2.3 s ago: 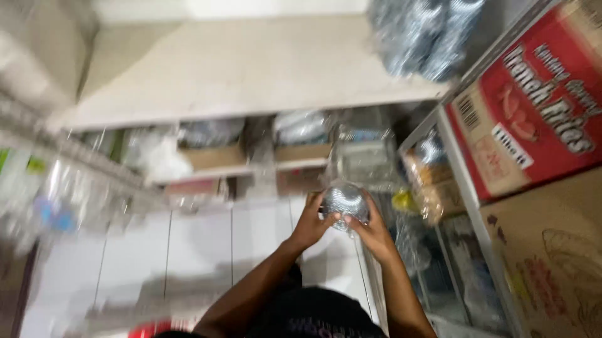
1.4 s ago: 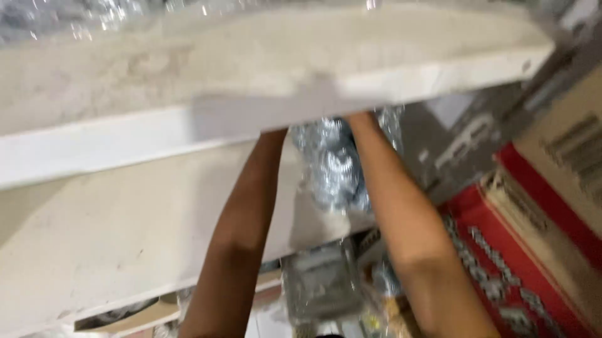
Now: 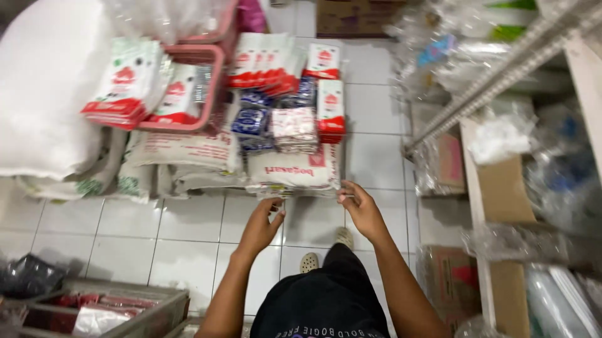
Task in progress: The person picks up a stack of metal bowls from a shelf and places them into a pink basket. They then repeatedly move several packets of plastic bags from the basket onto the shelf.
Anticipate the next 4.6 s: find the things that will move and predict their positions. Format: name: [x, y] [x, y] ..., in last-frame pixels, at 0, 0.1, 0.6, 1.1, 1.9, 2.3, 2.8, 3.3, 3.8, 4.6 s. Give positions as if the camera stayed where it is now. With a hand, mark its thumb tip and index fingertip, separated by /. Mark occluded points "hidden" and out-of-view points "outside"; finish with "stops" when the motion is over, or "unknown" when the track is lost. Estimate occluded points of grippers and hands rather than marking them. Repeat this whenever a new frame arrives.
wrapped stack of small metal bowls: [200, 94] [200, 94] [200, 94] [198, 100] [180, 115] [236, 143] [325, 223] [472, 272] outside hidden
left hand: [284, 212]/[282, 199] [272, 209]/[269, 198] [197, 152]/[193, 146] [199, 110]/[194, 85] [160, 111]/[180, 103] [218, 141]/[238, 119] [305, 238]/[334, 197] [444, 267]/[491, 254] outside outside
right hand: [342, 199]/[342, 183] [318, 183]/[316, 169] [229, 138]/[227, 130] [204, 106]/[208, 95] [186, 114]/[206, 109] [230, 152]/[261, 141] [331, 233]/[350, 230] [451, 274]/[489, 306] outside outside

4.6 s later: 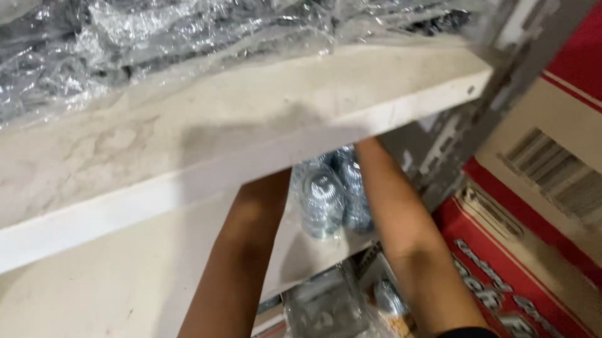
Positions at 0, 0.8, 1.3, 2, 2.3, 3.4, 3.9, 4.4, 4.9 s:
left hand: [291, 124]/[284, 107] [240, 158]/[227, 139] outside outside unknown
right hand: [335, 110]/[349, 89] [301, 122]/[311, 102] outside outside outside outside outside outside outside

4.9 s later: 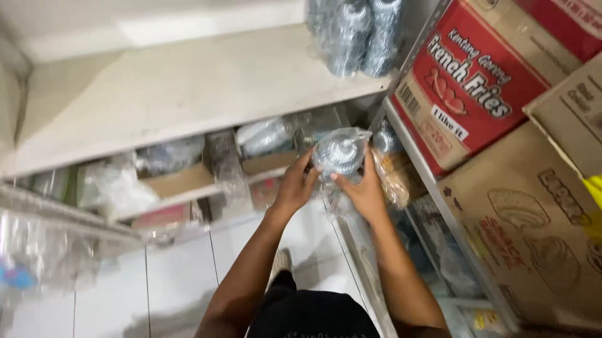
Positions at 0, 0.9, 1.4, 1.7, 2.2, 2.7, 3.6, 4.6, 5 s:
wrapped stack of small metal bowls: [340, 155] outside outside hidden hidden hidden hidden hidden hidden
left hand: [318, 172]/[316, 150] outside outside [266, 113]/[259, 106] outside outside outside outside outside
right hand: [331, 178]/[361, 141] outside outside [281, 120]/[273, 113] [277, 322]/[256, 324] outside outside outside outside/[254, 329]

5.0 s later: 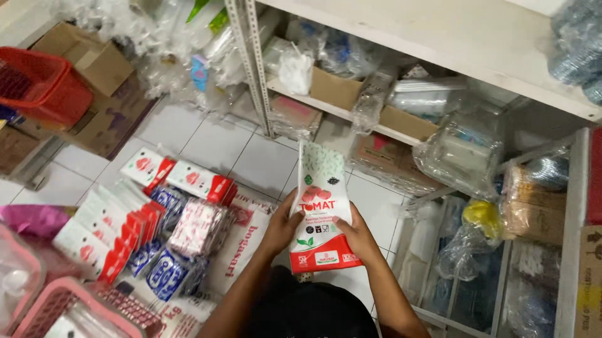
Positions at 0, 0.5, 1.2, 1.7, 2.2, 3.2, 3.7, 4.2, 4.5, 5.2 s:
red and white Tomat plastic bag packet: [319, 205] [358, 54] outside outside outside stops
left hand: [302, 213]/[298, 189] [331, 78]/[330, 54] outside outside [270, 99]/[260, 96] outside outside outside outside outside
right hand: [334, 217]/[335, 199] [364, 88]/[369, 71] outside outside [282, 88]/[269, 86] outside outside outside outside outside

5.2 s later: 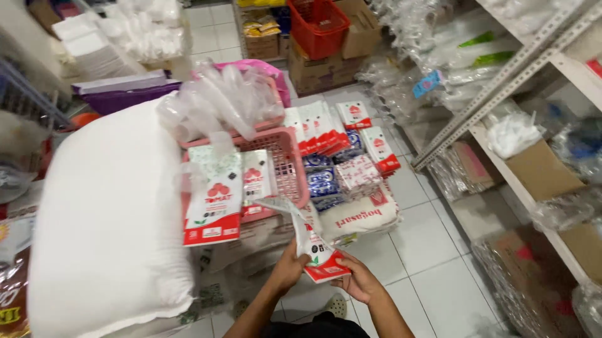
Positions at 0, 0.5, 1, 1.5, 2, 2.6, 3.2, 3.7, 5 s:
red and white Tomat plastic bag packet: [311, 242] [453, 243] outside outside outside outside hidden hidden hidden
red and white Tomat plastic bag packet: [216, 196] [216, 196] [216, 196] [216, 196] [216, 196] [216, 196] [216, 196] [216, 196] [257, 205]
left hand: [307, 257]/[306, 233] [405, 248]/[407, 245] [520, 149]/[536, 132] [597, 70]/outside outside [579, 82]/[578, 66] [406, 252]/[389, 248] [324, 296]/[314, 294] [265, 234]/[273, 234]
right hand: [339, 256]/[329, 247] [432, 264]/[424, 260] [573, 166]/[571, 159] outside outside outside [415, 203]/[396, 200] [296, 232]/[296, 247] [296, 231]/[291, 238]

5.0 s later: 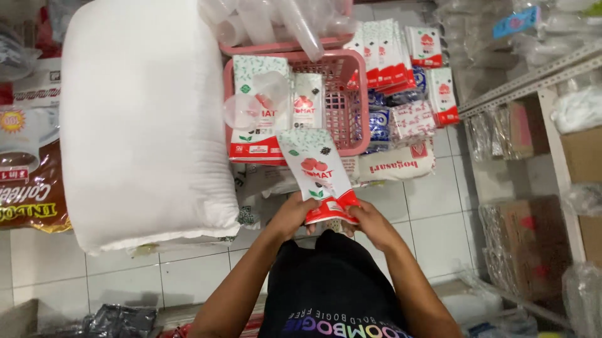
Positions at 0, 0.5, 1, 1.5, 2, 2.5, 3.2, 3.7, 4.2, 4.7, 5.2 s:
red and white Tomat plastic bag packet: [317, 175] [475, 209] outside outside outside outside outside hidden hidden hidden hidden
left hand: [317, 205]/[322, 205] [433, 227]/[432, 229] [547, 226]/[541, 213] outside outside outside outside [525, 195]/[504, 187] [446, 281]/[431, 276] [334, 234]/[318, 229] [252, 154]/[233, 141]
right hand: [349, 207]/[340, 212] [477, 251]/[463, 249] [576, 264]/[569, 250] outside outside outside outside [559, 164]/[533, 152] [448, 227]/[423, 225] [304, 179]/[283, 168] [287, 144]/[285, 137]

